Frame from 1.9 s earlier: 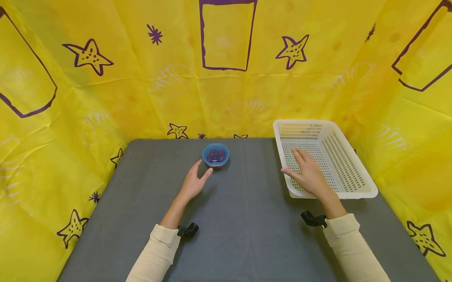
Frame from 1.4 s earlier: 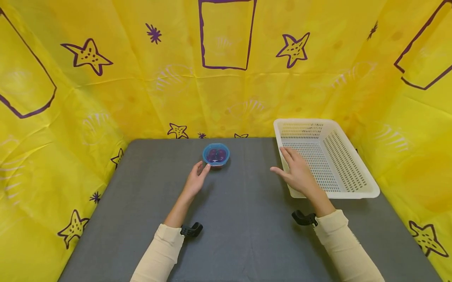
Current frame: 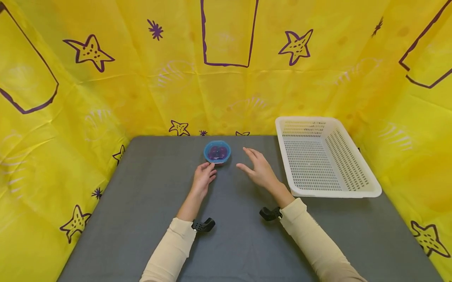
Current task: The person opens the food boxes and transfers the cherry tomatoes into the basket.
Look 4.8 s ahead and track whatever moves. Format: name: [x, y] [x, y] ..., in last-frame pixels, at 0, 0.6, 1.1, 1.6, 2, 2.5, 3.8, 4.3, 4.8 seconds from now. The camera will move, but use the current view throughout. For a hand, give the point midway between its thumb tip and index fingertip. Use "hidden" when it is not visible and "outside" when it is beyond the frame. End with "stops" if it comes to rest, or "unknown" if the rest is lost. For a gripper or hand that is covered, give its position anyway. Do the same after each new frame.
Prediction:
right hand: [238, 157] [225, 158] [221, 161] [221, 162] [220, 162] [221, 163] [217, 163] [217, 156] [219, 154]

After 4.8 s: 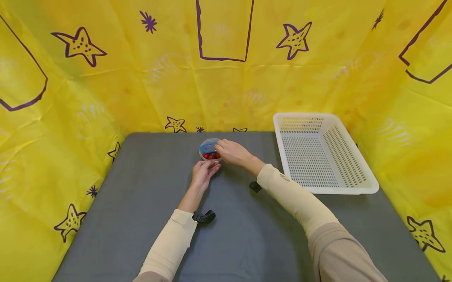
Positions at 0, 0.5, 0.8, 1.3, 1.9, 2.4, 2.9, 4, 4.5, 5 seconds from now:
blue plastic lid: [212, 147] [211, 147] [212, 145] [212, 145] [215, 142] [222, 134] [231, 128] [241, 137] [242, 145] [242, 147]
right hand: [216, 151] [215, 148] [215, 146] [214, 146] [216, 140] [224, 130] [235, 121] [244, 125] [243, 133] [243, 135]

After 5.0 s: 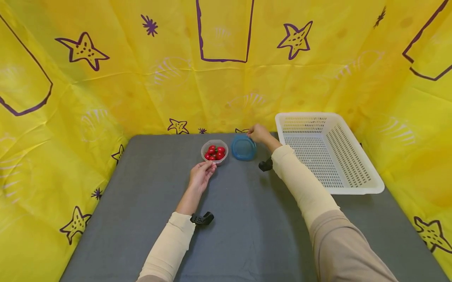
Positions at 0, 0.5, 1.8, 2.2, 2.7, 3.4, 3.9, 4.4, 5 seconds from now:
right hand: [245, 136] [243, 140] [247, 145] [241, 143] [238, 138] [232, 138] [222, 144] [217, 150] [215, 156]

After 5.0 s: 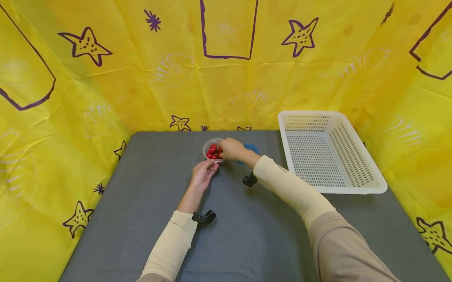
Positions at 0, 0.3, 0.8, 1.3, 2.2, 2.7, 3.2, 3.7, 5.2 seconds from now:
red cherry tomato: [220, 154] [219, 154] [219, 152] [220, 150] [222, 147] [228, 137] [238, 128] [252, 118] [296, 117]
right hand: [216, 154] [217, 157] [215, 155] [214, 153] [217, 150] [222, 141] [232, 131] [247, 119] [295, 114]

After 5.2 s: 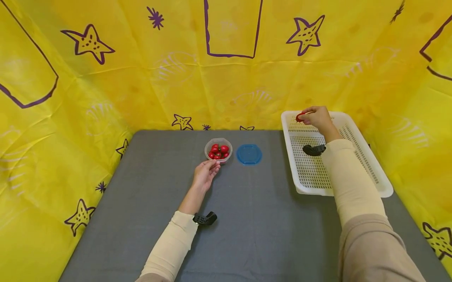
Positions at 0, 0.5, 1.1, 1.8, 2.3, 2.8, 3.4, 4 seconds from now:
red cherry tomato: [300, 118] [299, 128] [293, 136] [294, 139] [297, 138] stops
right hand: [299, 114] [298, 125] [293, 134] [297, 138] [299, 137] [300, 127] [285, 118] [262, 118]

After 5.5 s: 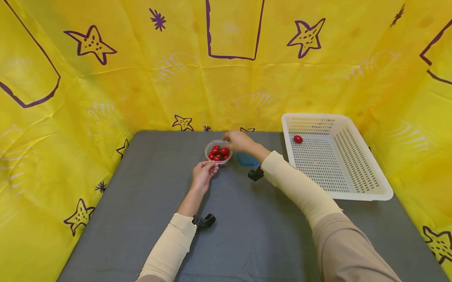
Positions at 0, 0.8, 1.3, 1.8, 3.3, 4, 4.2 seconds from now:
red cherry tomato: [225, 150] [222, 149] [222, 150] [225, 148] [250, 121] [277, 111] [286, 112]
right hand: [221, 144] [220, 151] [219, 151] [220, 150] [246, 123] [273, 113] [283, 114]

